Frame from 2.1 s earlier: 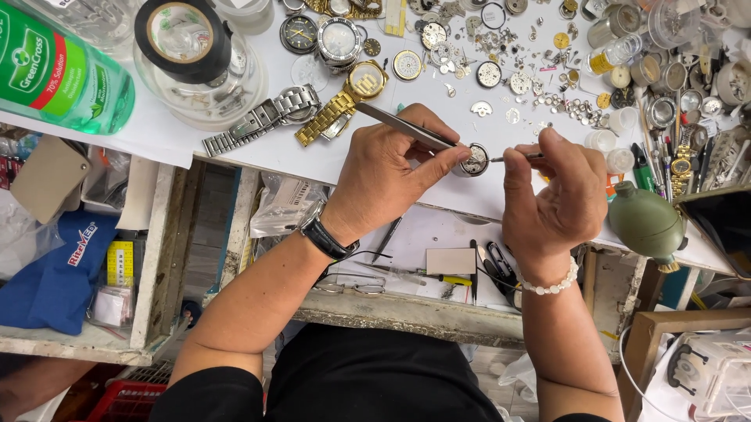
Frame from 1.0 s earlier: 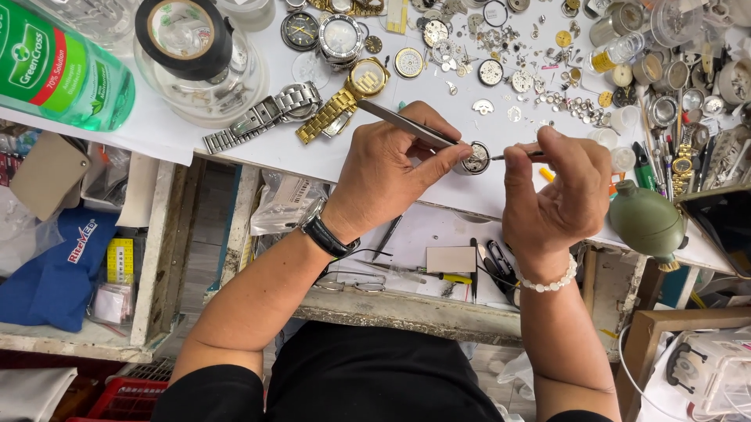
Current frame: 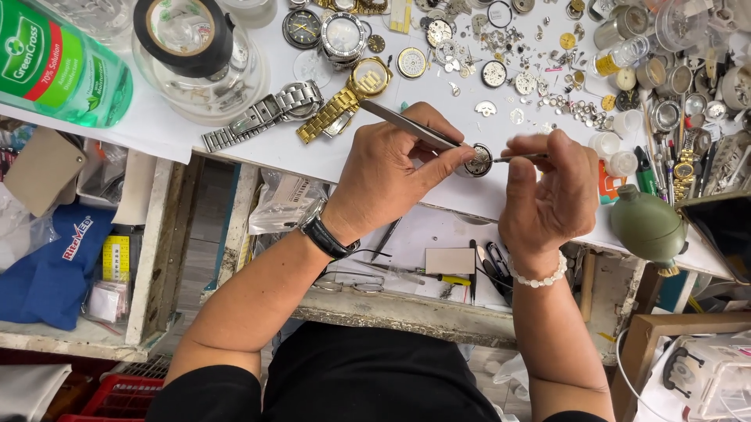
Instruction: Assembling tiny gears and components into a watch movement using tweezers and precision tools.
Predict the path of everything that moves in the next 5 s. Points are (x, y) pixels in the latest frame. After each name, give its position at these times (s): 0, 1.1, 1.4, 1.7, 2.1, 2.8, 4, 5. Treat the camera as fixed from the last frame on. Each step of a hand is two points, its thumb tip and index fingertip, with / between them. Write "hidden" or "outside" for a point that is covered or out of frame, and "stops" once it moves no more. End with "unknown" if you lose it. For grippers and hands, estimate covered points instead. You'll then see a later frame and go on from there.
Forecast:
steel tweezers: (415, 127) (400, 124) (391, 150) (569, 285) (577, 221) (571, 212) (507, 226) (508, 232)
small metal precision screwdriver: (529, 157) (552, 171) (525, 197) (534, 176) stops
left hand: (473, 153)/(458, 146) (464, 153)/(457, 139) (458, 193)/(456, 178) (519, 280)/(496, 244) (498, 188)/(502, 123) (490, 178)/(497, 127) (480, 174)/(489, 119) (473, 173)/(489, 118)
right hand: (527, 160)/(557, 137) (546, 173)/(602, 157) (525, 202)/(541, 186) (553, 278)/(533, 249) (569, 208)/(586, 199) (563, 199)/(578, 193) (497, 226)/(501, 221) (493, 225)/(503, 218)

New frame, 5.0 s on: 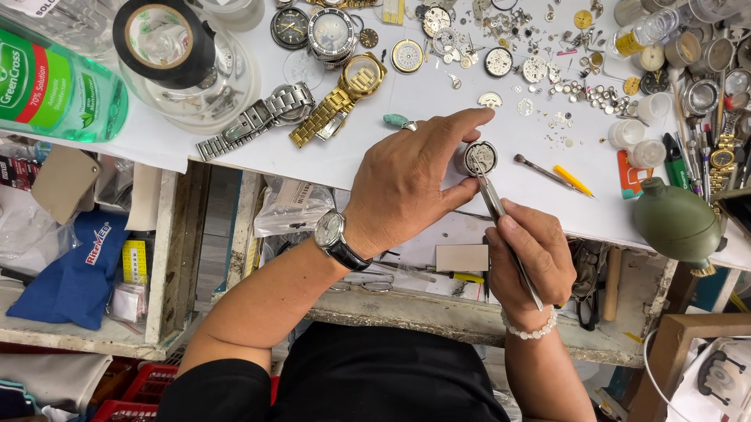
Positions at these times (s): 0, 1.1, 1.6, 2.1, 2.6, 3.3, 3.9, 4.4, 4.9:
steel tweezers: (510, 237) (592, 210) (520, 225) (516, 223) (521, 228) (534, 272) (399, 106) stops
small metal precision screwdriver: (546, 172) (546, 172) (546, 172) (546, 172) (546, 172) (546, 172) (580, 147) (546, 145) (539, 146)
left hand: (473, 174)/(484, 118) (488, 178)/(491, 117) (488, 178)/(486, 119) (488, 178)/(485, 118) (484, 177)/(484, 117) (504, 219)/(521, 211) (449, 139)/(452, 119) (455, 141)/(449, 122) (451, 140)/(446, 125)
right hand: (494, 229)/(505, 223) (583, 195)/(595, 187) (510, 219)/(516, 216) (505, 219)/(512, 213) (506, 221)/(515, 214) (491, 249)/(526, 227) (581, 156)/(585, 155) (541, 147)/(611, 130) (525, 149)/(592, 127)

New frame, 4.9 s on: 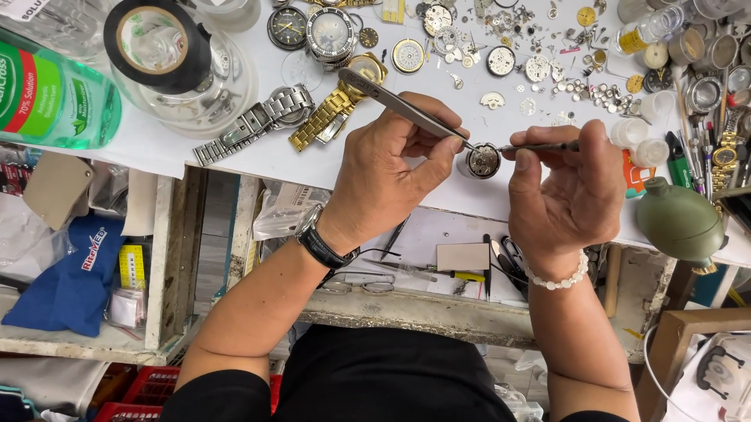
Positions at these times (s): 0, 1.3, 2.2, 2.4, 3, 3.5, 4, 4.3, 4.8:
small metal precision screwdriver: (544, 147) (538, 144) (535, 146) (531, 141) (528, 137) (543, 139) (541, 151) stops
right hand: (531, 151)/(602, 131) (519, 143)/(580, 129) (523, 143)/(569, 132) (543, 140)/(574, 115) (549, 131)/(565, 105) (542, 139)/(598, 109) (535, 156)/(597, 131) (532, 157)/(591, 131) (530, 155)/(582, 130)

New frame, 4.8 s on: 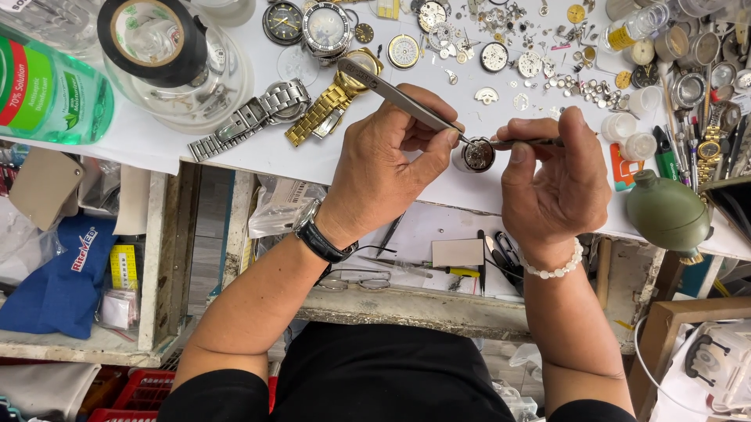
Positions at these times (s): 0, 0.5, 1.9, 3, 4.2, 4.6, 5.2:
small metal precision screwdriver: (532, 142) (526, 139) (520, 133) (520, 148) stops
right hand: (526, 146)/(577, 119) (516, 127)/(551, 115) (519, 135)/(552, 107) (523, 152)/(569, 123) (522, 158)/(558, 126) (506, 150)/(550, 129) (514, 152)/(562, 126)

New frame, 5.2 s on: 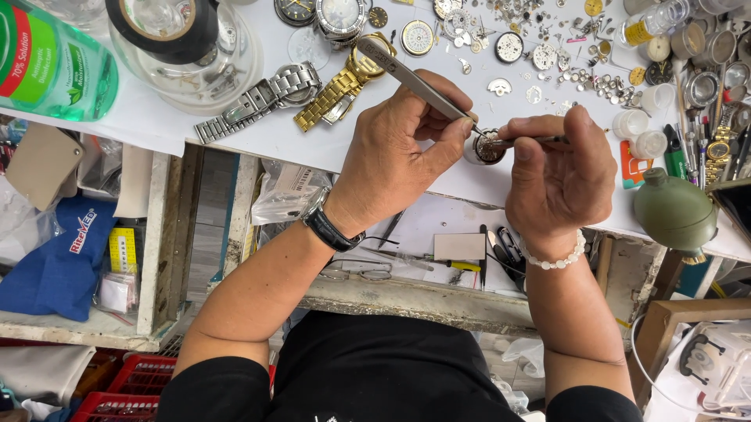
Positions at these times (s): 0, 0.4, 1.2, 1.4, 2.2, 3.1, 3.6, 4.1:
right hand: (529, 144)/(582, 117) (528, 143)/(579, 115) (515, 137)/(554, 116) (530, 135)/(569, 96) (541, 139)/(596, 111) (531, 141)/(580, 113) (532, 142)/(576, 116) (518, 133)/(556, 117)

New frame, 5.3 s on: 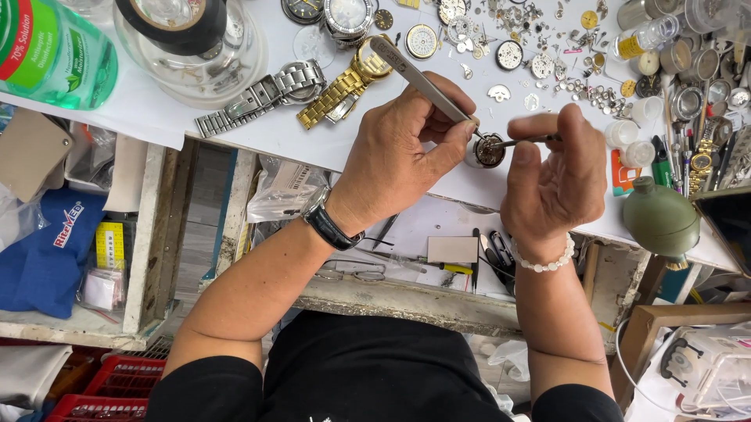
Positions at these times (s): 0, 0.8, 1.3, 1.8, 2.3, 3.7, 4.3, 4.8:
steel tweezers: (426, 86) (425, 85) (426, 85) (425, 85) (425, 85) (424, 88) (529, 290) (609, 228)
small metal precision screwdriver: (530, 140) (532, 142) (532, 141) (527, 140) (527, 140) (608, 151) (599, 186) (599, 186)
left hand: (470, 127)/(466, 116) (469, 126)/(466, 115) (470, 127)/(465, 117) (469, 126)/(464, 116) (469, 126)/(464, 116) (475, 124)/(470, 100) (519, 305)/(493, 288) (522, 184)/(521, 118)
right hand: (533, 143)/(578, 115) (533, 144)/(586, 121) (532, 144)/(577, 118) (527, 143)/(566, 119) (525, 142)/(558, 120) (605, 149)/(693, 143) (527, 323)/(543, 253) (596, 214)/(625, 207)

